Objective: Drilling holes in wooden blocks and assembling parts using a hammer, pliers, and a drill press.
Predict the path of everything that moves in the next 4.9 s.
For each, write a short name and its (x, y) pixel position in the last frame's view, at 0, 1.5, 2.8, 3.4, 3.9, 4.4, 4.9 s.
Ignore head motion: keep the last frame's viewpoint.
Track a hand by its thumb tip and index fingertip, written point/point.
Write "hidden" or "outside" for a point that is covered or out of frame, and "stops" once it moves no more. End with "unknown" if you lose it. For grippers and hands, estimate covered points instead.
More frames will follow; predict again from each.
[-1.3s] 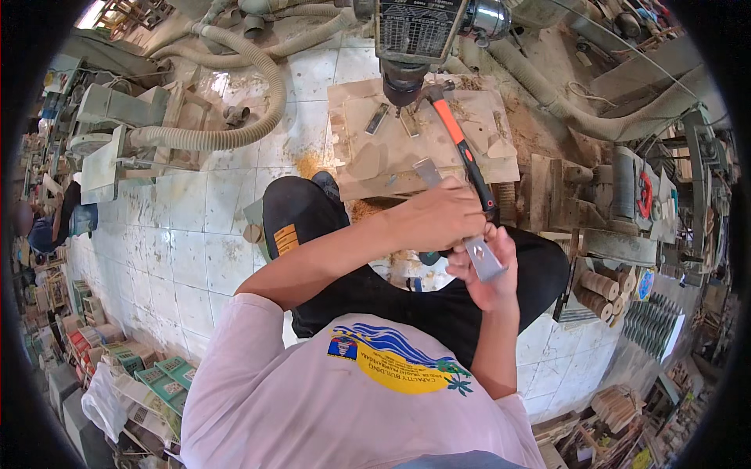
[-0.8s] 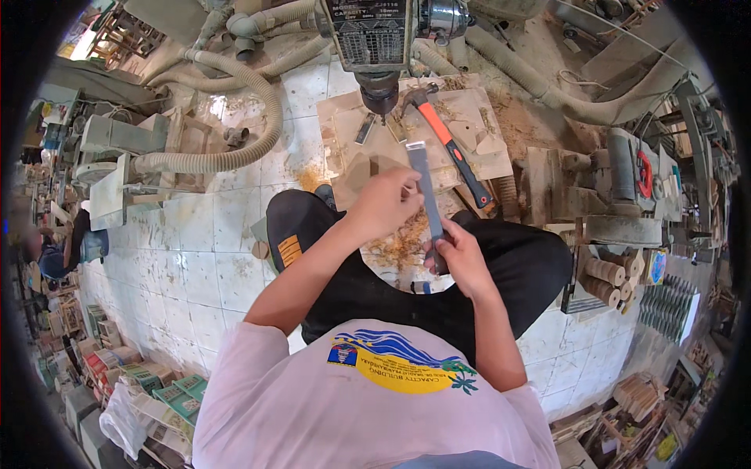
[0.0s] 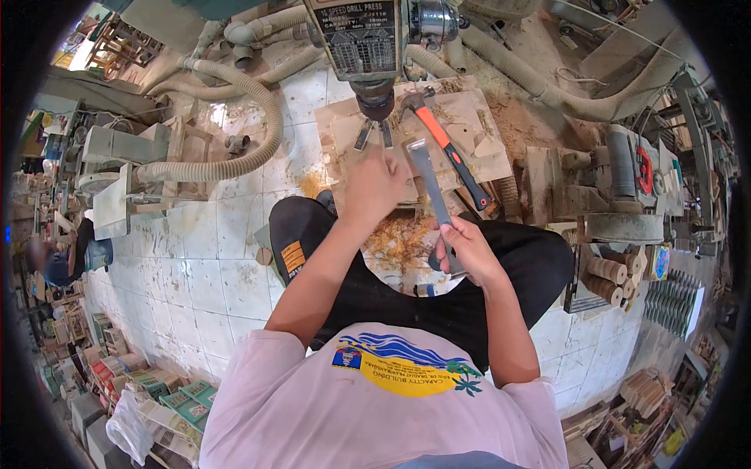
flat steel pry bar: (435, 202) (396, 182) (473, 222) (432, 236) (387, 204) (386, 197) (380, 198)
small black and cream block: (386, 134) (383, 132) (426, 151) stops
left hand: (401, 165)/(386, 161) (386, 142)/(368, 154) (384, 168)/(370, 158) (408, 206)/(410, 182) (399, 245)/(419, 221) (414, 243)/(413, 227) (396, 239)/(400, 221)
right hand: (443, 224)/(430, 231) (393, 194)/(394, 204) (471, 242)/(456, 241) (437, 252)/(426, 263) (440, 218)/(415, 214) (453, 238)/(444, 212) (415, 231)/(407, 223)

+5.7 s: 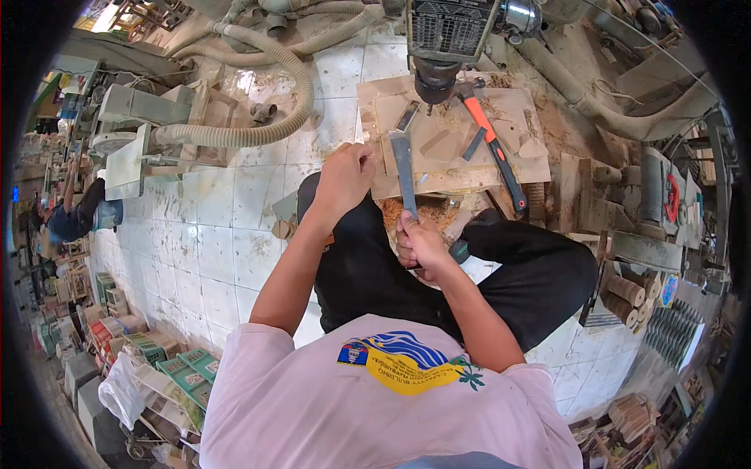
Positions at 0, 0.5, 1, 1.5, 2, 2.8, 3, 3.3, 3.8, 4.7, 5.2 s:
flat steel pry bar: (408, 195) (415, 196) (408, 171) (408, 173) (400, 184) (575, 151) (560, 124) (525, 99) (492, 86) (520, 106) (520, 106)
small black and cream block: (407, 116) (407, 116) (404, 111) (400, 112) (356, 116) (374, 139) stops
left hand: (370, 162)/(367, 155) (389, 132)/(380, 129) (399, 124)/(386, 128) (396, 125)/(383, 129) (355, 132)/(358, 146) (361, 145)/(352, 155) (412, 154)/(402, 151) (439, 162)/(434, 140) (404, 168)/(398, 144) (407, 168)/(401, 140) (413, 176)/(403, 151)
right hand: (404, 212)/(395, 228) (413, 208)/(398, 226) (398, 186)/(394, 201) (400, 184)/(397, 204) (406, 218)/(407, 225) (568, 171)/(562, 165) (558, 143)/(564, 127) (536, 116)/(537, 102) (510, 107)/(503, 95) (627, 317)/(638, 309) (657, 353)/(661, 339)

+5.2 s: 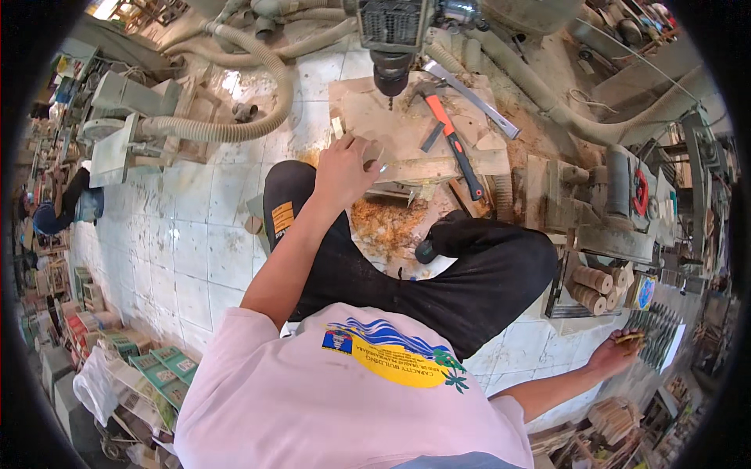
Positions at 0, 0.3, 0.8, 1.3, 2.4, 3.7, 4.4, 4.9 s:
yellow-handled pliers: (630, 338) (577, 286) (451, 200) (417, 143) (417, 143) (429, 175) (571, 323) hidden
small black and cream block: (432, 137) (432, 137) (432, 137) (432, 137) (432, 137) (432, 137) (407, 170) (389, 193)
left hand: (375, 169)/(367, 146) (430, 156)/(422, 134) (408, 145)/(409, 141) (318, 68)/(320, 69) (348, 86)/(346, 86) (326, 84)/(325, 85) (430, 141)/(432, 128) (383, 204)/(393, 196)
right hand: (634, 347)/(637, 332) (587, 305)/(594, 262) (453, 209)/(456, 187) (443, 181)/(450, 149) (446, 154)/(447, 131) (427, 202)/(432, 186) (589, 347)/(563, 278) (616, 315)/(619, 313)

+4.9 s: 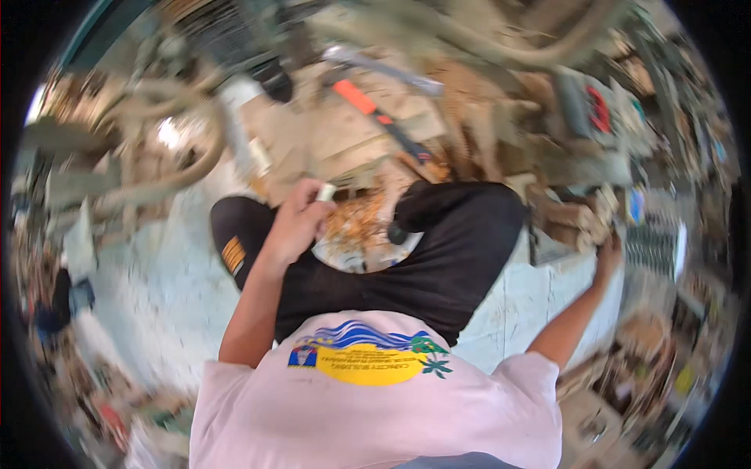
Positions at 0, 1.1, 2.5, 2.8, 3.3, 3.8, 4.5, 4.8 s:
orange and black claw hammer: (378, 115) (364, 110) (353, 212) (352, 215) (356, 213) (355, 151) (313, 159) (313, 159)
small black and cream block: (325, 195) (328, 190) (323, 192) (324, 192) (325, 191) (318, 215) (344, 218) (356, 219)
left hand: (324, 207)/(331, 195) (333, 192)/(340, 190) (330, 194)/(338, 193) (331, 194)/(339, 192) (330, 192)/(339, 192) (315, 202)/(324, 211) (287, 209)/(296, 220) (270, 202)/(275, 199)
right hand: (607, 234)/(610, 230) (388, 142)/(389, 114) (390, 237)/(385, 202) (389, 237)/(384, 201) (393, 236)/(386, 203) (390, 181)/(386, 145) (360, 202)/(362, 200) (359, 227)/(362, 212)

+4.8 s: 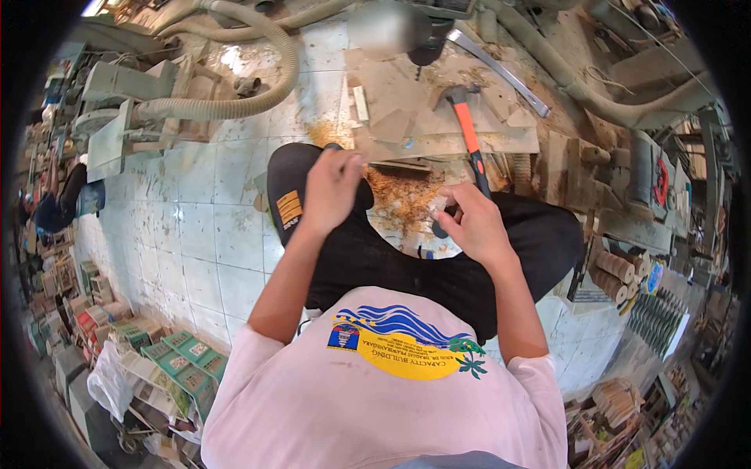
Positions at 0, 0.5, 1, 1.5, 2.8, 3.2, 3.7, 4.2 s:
orange and black claw hammer: (473, 148) (473, 148) (473, 144) (443, 186) (419, 190) (414, 188) (481, 145) (487, 148)
small black and cream block: (444, 206) (440, 146) (451, 127) stops
small black and cream block: (360, 103) (346, 108) (332, 113) (378, 167) (379, 167) (383, 171) (389, 187) (381, 191)
left hand: (357, 157)/(360, 155) (388, 112)/(382, 115) (346, 110)/(342, 114) (384, 170)/(392, 174) (381, 171)/(393, 178) (383, 170)/(392, 177) (389, 185)/(387, 190) (380, 181)/(391, 183)
right hand: (439, 214)/(447, 201) (436, 150)/(442, 148) (479, 156)/(487, 139) (450, 199)/(452, 171) (431, 210)/(425, 173) (433, 216)/(423, 178) (481, 155)/(485, 130) (517, 190)/(521, 183)

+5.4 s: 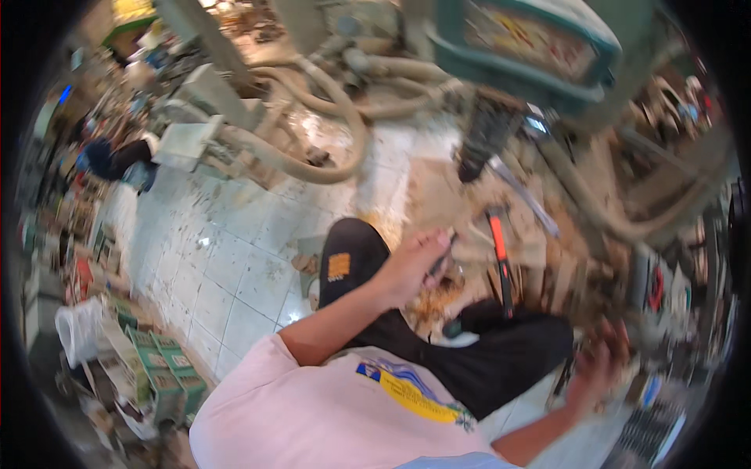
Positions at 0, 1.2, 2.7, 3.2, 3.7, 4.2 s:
orange and black claw hammer: (501, 258) (501, 258) (444, 288) (452, 287) (482, 286) (539, 290)
yellow-handled pliers: (608, 352) (491, 282) (525, 216) stops
small black and cream block: (442, 254) (402, 285) (415, 266) (417, 261) (418, 268) (409, 265)
left hand: (443, 235)/(458, 247) (409, 278)/(399, 275) (415, 264)/(421, 270) (414, 264)/(419, 272) (412, 268)/(417, 268) (403, 267)/(405, 262)
right hand: (602, 350)/(616, 329) (478, 285)/(483, 279) (448, 302)/(449, 275) (450, 297)/(453, 271) (476, 295)/(485, 274) (529, 297)/(539, 284)

